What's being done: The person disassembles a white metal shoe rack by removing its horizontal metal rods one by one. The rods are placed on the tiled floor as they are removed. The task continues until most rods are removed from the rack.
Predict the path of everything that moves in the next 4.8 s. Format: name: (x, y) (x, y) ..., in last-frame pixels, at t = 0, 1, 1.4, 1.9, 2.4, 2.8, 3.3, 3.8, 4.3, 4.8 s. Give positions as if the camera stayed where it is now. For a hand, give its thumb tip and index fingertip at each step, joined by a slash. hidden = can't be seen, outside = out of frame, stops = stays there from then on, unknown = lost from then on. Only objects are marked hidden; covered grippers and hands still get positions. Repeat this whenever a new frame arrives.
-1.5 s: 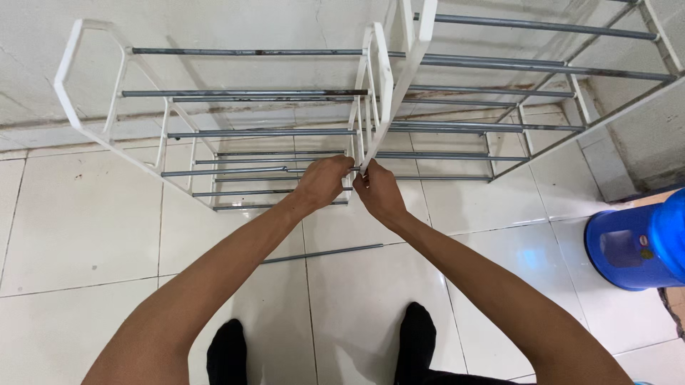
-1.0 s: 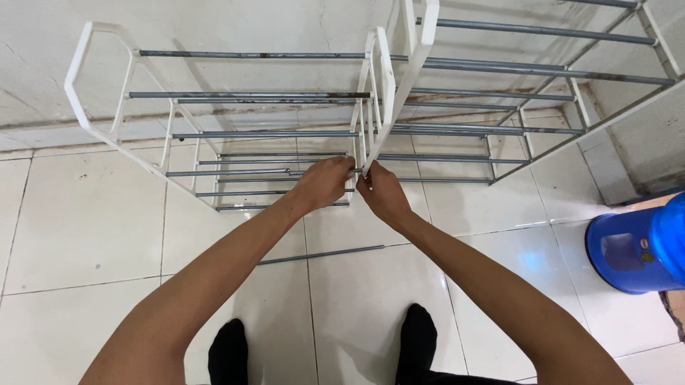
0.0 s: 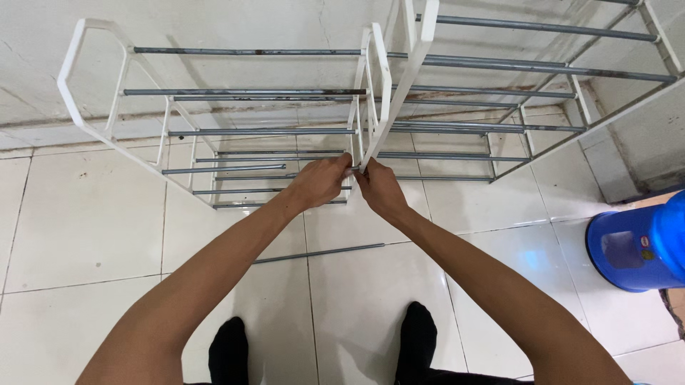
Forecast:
short gray metal rod: (324, 170) (323, 170) (323, 170) (321, 175) (328, 190) (339, 204) (346, 228) (352, 234) (353, 240) (353, 240)
left hand: (346, 173)/(342, 173) (341, 177)/(344, 167) (333, 175)/(338, 176) (335, 178)/(332, 179) (336, 203)/(334, 196) (333, 212)/(333, 210) (330, 232)/(336, 228) (329, 237)/(339, 230) (326, 234)/(336, 227) (298, 212)/(315, 206)
right hand: (356, 174)/(360, 171) (355, 173)/(359, 172) (354, 175)/(360, 174) (357, 176)/(364, 174) (349, 191)/(348, 193) (353, 211)/(352, 207) (358, 225)/(356, 225) (361, 231)/(357, 228) (374, 230)/(361, 220) (352, 218)/(345, 215)

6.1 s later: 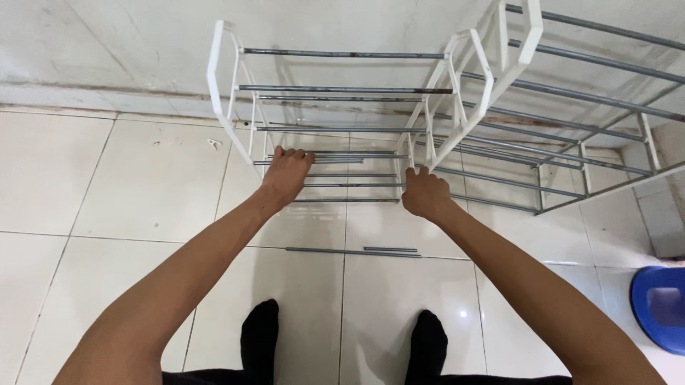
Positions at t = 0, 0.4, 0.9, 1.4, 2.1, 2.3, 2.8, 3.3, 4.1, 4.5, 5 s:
medium gray metal rod: (308, 161) (325, 156) (307, 162) (304, 159) (306, 161) (305, 160) (306, 160) (319, 147) (390, 198) (399, 206) (410, 203)
left hand: (292, 175)/(309, 160) (272, 179)/(275, 173) (240, 153)/(241, 146) (239, 153)/(244, 151) (234, 155)/(242, 150) (231, 156)/(241, 151) (236, 154)/(242, 148) (235, 151)/(240, 147) (275, 198)/(269, 199) (304, 210)/(310, 181) (320, 204)/(324, 182)
right hand: (409, 197)/(414, 177) (352, 171)/(348, 151) (304, 171)/(299, 159) (298, 158)/(294, 157) (287, 163)/(287, 161) (289, 160)/(287, 160) (280, 167)/(283, 158) (309, 144)/(298, 149) (365, 197)/(370, 197) (377, 203)/(379, 201) (389, 199)/(386, 195)

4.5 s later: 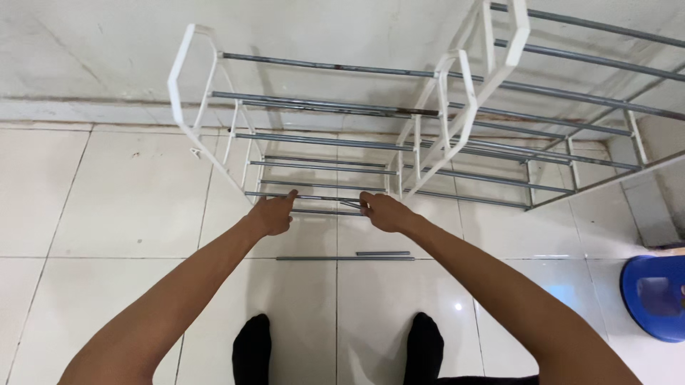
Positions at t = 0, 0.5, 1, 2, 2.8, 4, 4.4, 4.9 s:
medium gray metal rod: (385, 212) (397, 209) (377, 220) (318, 240) (320, 241) (316, 261) stops
long rusty-tipped metal rod: (324, 104) (324, 104) (324, 104) (324, 104) (324, 104) (323, 93) (320, 93) (307, 105)
small white shoe rack: (324, 139) (324, 139) (324, 139) (324, 139) (324, 139) (324, 139) (319, 133) (310, 142)
left hand: (288, 220)/(293, 190) (304, 213)/(307, 190) (319, 224)/(329, 223) (315, 243)/(322, 239) (318, 243)/(324, 238) (347, 123)/(363, 107) (348, 104)/(375, 73) (337, 119)/(360, 105)
right hand: (363, 209)/(365, 206) (375, 205)/(372, 201) (373, 224)/(369, 221) (388, 251)/(380, 245) (386, 245)/(384, 239) (438, 153)/(434, 118) (453, 141)/(440, 100) (473, 109)/(475, 85)

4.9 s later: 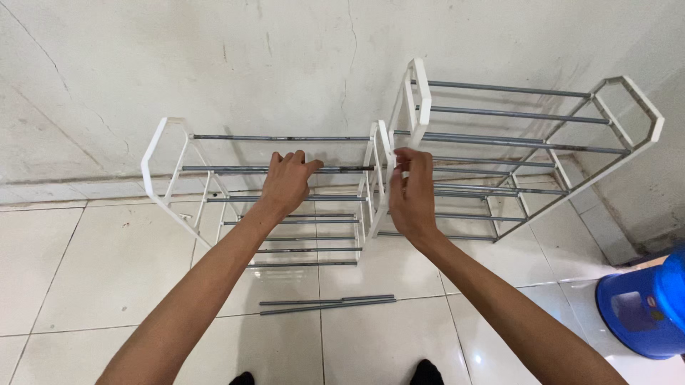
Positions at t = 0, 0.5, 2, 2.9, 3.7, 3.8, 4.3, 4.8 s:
long rusty-tipped metal rod: (278, 168) (275, 173) (274, 175) (275, 182) (271, 183) stops
left hand: (299, 181)/(318, 168) (337, 180)/(341, 169) (352, 176)/(354, 173) (357, 185)/(354, 176) (350, 178)/(346, 185) (350, 181)/(346, 178) (346, 177)/(350, 178) (350, 178)/(344, 187)
right hand: (395, 170)/(395, 152) (383, 180)/(382, 169) (376, 182)/(380, 169) (377, 182)/(374, 165) (373, 177)/(370, 180) (375, 179)/(372, 177) (372, 178)/(371, 173) (371, 181)/(367, 180)

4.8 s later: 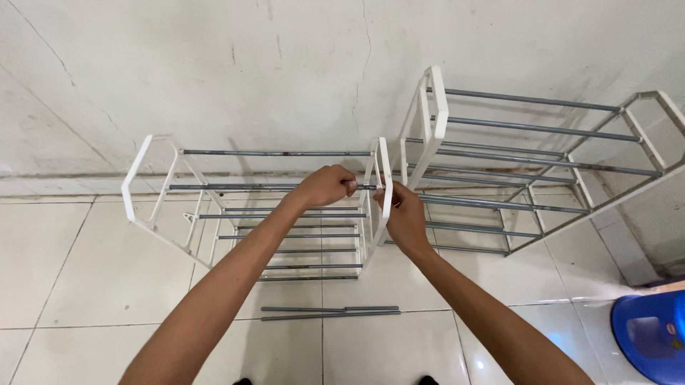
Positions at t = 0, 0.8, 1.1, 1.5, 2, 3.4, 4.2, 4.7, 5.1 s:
long rusty-tipped metal rod: (273, 187) (275, 184) (278, 181) (284, 182) (276, 192) (306, 187) (289, 183) (287, 174) (287, 173)
small white shoe rack: (277, 215) (279, 213) (282, 209) (284, 211) (280, 211) (299, 212) (272, 212) stops
left hand: (356, 186)/(349, 195) (358, 189)/(351, 194) (349, 188)/(351, 180) (350, 181)/(354, 178) (339, 188)/(344, 168) (225, 197)/(245, 177) (173, 212)/(169, 184) (168, 219)/(173, 199) (172, 218)/(175, 197)
right hand: (377, 191)/(374, 188) (382, 195)/(383, 180) (407, 183)/(387, 173) (419, 181)/(390, 178) (397, 192)/(403, 172) (315, 199)/(314, 186) (218, 193)/(213, 178) (209, 184)/(184, 180) (197, 190)/(188, 178)

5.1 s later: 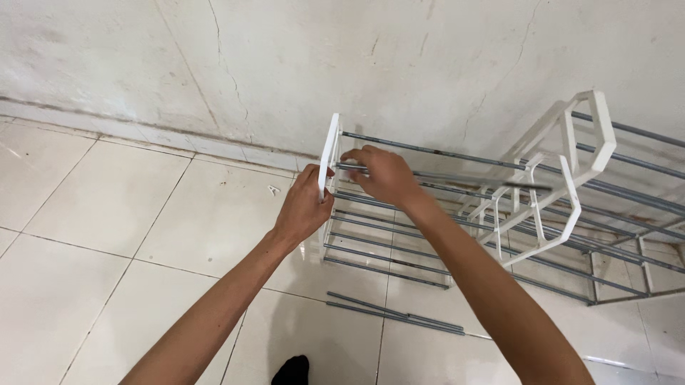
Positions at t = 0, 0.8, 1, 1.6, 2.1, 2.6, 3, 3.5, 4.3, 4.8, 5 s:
long rusty-tipped metal rod: (444, 178) (444, 176) (444, 178) (447, 189) (448, 208) (446, 219) (424, 241) (435, 265) (434, 246) (421, 282) (416, 294)
small white shoe rack: (415, 210) (416, 209) (416, 209) (422, 213) (424, 216) (430, 217) stops
left hand: (326, 195)/(332, 177) (329, 198)/(334, 176) (328, 195)/(335, 174) (331, 190)/(332, 160) (358, 215)/(356, 209) (338, 231)/(332, 221) (377, 238)/(385, 232) (401, 260)/(412, 219) (405, 243)/(413, 202) (395, 279)/(397, 274) (388, 289)/(393, 287)
right hand: (351, 174)/(345, 161) (355, 165)/(341, 161) (356, 168)/(341, 161) (357, 177)/(360, 182) (381, 218)/(382, 213) (443, 224)/(442, 217) (435, 252)/(433, 241) (462, 280)/(464, 269) (467, 263)/(467, 263) (452, 296)/(451, 289) (443, 305)/(443, 301)

